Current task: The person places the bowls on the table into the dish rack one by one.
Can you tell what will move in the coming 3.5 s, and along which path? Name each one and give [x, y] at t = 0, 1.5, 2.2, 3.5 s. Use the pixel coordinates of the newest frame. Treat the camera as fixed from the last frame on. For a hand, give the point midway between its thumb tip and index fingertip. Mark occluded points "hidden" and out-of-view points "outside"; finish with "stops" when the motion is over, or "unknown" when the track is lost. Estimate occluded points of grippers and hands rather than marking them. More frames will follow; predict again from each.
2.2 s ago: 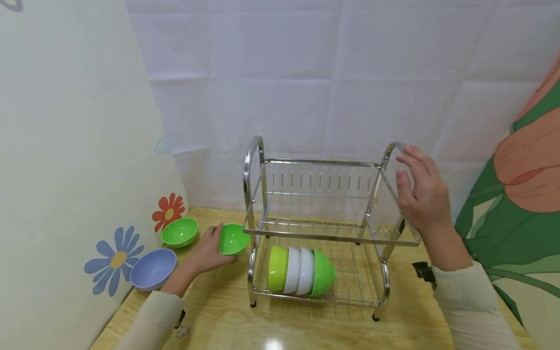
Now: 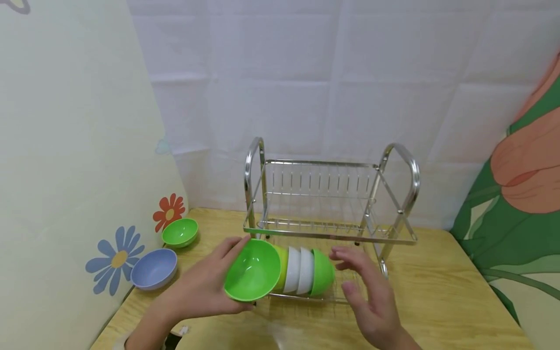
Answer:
green plastic bowl: [253, 270] [310, 276] [328, 277] [353, 268]
left hand: [255, 273] [309, 280] [309, 287] [265, 160]
right hand: [343, 268] [324, 255] [344, 253] [360, 249]

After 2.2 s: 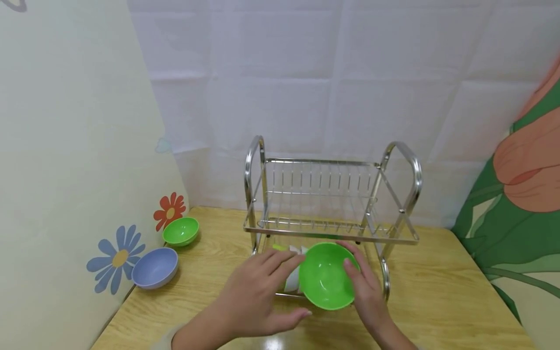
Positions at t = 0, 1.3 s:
green plastic bowl: [329, 276] [354, 267]
left hand: [311, 287] [266, 159]
right hand: [345, 253] [361, 248]

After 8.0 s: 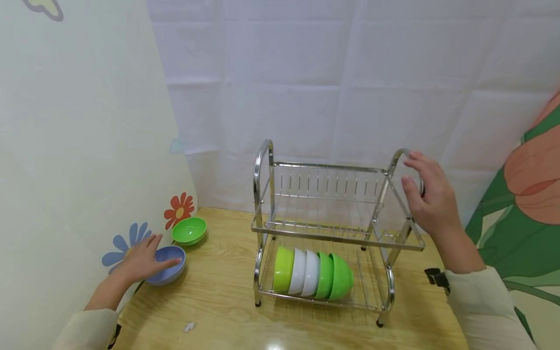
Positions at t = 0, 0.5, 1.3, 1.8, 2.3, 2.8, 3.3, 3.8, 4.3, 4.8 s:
blue plastic bowl: [167, 265] [167, 264] [170, 264] [172, 263] [179, 261] [195, 255] [208, 254] [221, 256] [233, 259] [248, 262]

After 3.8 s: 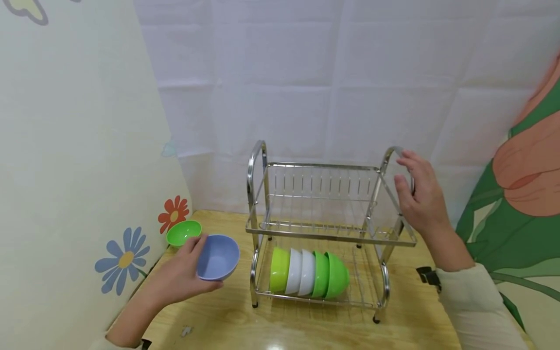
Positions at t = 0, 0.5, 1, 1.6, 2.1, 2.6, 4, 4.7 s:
blue plastic bowl: [216, 259] [228, 260] [243, 263] [270, 267] [289, 269] [298, 269] [335, 275] [359, 270]
left hand: [215, 260] [228, 263] [243, 267] [271, 270] [289, 272] [299, 273] [302, 280] [264, 181]
right hand: [403, 168] [404, 167] [410, 193] [331, 274] [319, 259] [318, 254] [346, 253] [370, 252]

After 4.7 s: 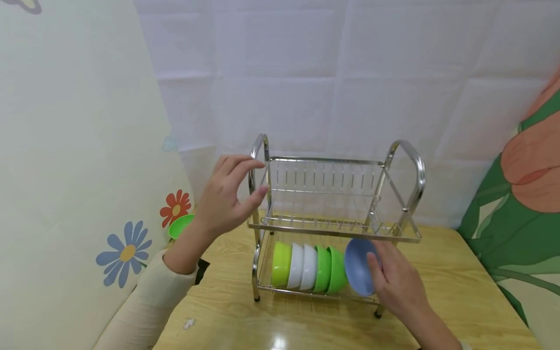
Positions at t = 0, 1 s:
left hand: [266, 177] [277, 148]
right hand: [373, 249] [358, 252]

